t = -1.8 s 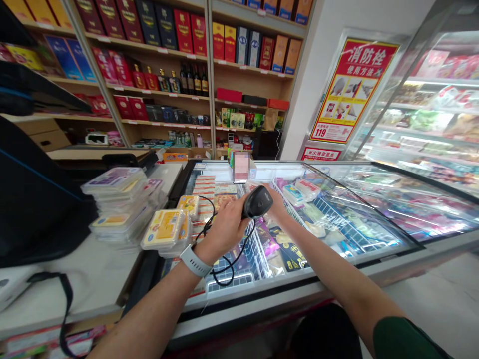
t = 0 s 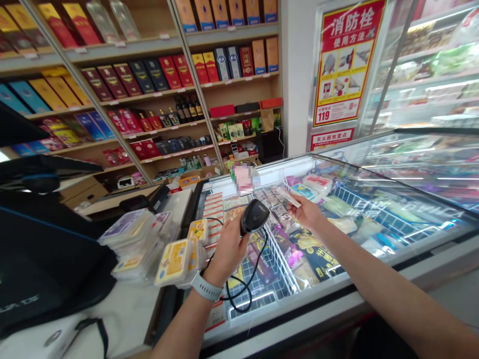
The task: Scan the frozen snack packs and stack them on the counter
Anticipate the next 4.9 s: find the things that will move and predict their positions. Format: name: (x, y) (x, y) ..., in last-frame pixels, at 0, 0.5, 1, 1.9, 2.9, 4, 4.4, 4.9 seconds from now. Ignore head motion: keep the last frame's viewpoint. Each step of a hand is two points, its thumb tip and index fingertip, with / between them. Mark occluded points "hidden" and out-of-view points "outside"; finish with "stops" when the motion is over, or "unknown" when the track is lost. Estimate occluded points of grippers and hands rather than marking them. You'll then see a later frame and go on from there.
red-label snack pack: (288, 196) (282, 198) (281, 196) (287, 194) (281, 196) (281, 192) (306, 183) (301, 188)
right hand: (291, 197)/(290, 195) (289, 197)/(289, 195) (291, 193)/(287, 197) (298, 191)/(285, 194) (292, 195)/(282, 197) (289, 193)/(287, 191) (305, 191)/(312, 180) (305, 194)/(307, 185)

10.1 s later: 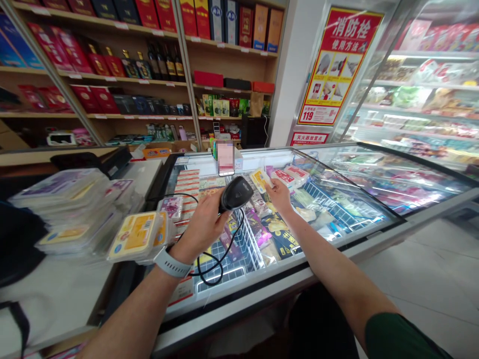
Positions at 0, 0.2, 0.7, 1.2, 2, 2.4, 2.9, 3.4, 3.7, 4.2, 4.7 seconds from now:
yellow-label snack pack: (260, 179) (261, 179) (262, 178) (261, 178) (261, 178) (261, 178) (263, 176) (285, 171) stops
right hand: (266, 185)/(266, 184) (266, 184)/(266, 182) (268, 183)/(270, 180) (270, 182)/(270, 180) (269, 182)/(270, 180) (268, 182)/(270, 181) (270, 181)/(272, 177) (292, 178)/(289, 172) (291, 182)/(288, 177) (281, 186)/(286, 174) (283, 186)/(284, 175)

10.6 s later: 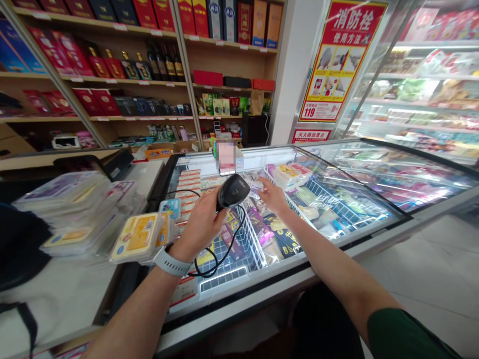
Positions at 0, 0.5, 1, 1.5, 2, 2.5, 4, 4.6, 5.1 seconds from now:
purple-label snack pack: (256, 185) (256, 190) (264, 184) (261, 184) (262, 178) (260, 178) (259, 178) (260, 178) (288, 162)
right hand: (260, 192)/(258, 181) (260, 198)/(260, 194) (268, 183)/(267, 179) (263, 193)/(264, 190) (267, 184)/(268, 182) (269, 183)/(267, 178) (267, 184)/(266, 178) (267, 183)/(266, 178) (294, 170)/(294, 163)

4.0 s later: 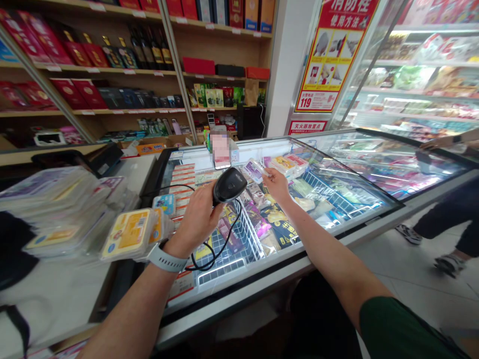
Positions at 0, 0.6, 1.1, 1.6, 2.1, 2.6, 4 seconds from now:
purple-label snack pack: (255, 171) (256, 170) (284, 153) (300, 157) (300, 159) (301, 162) (288, 164)
right hand: (263, 176)/(262, 171) (264, 175)/(262, 170) (291, 161)/(290, 154) (304, 166)/(300, 160) (300, 168)/(297, 160) (303, 169)/(301, 160) (285, 168)/(280, 160)

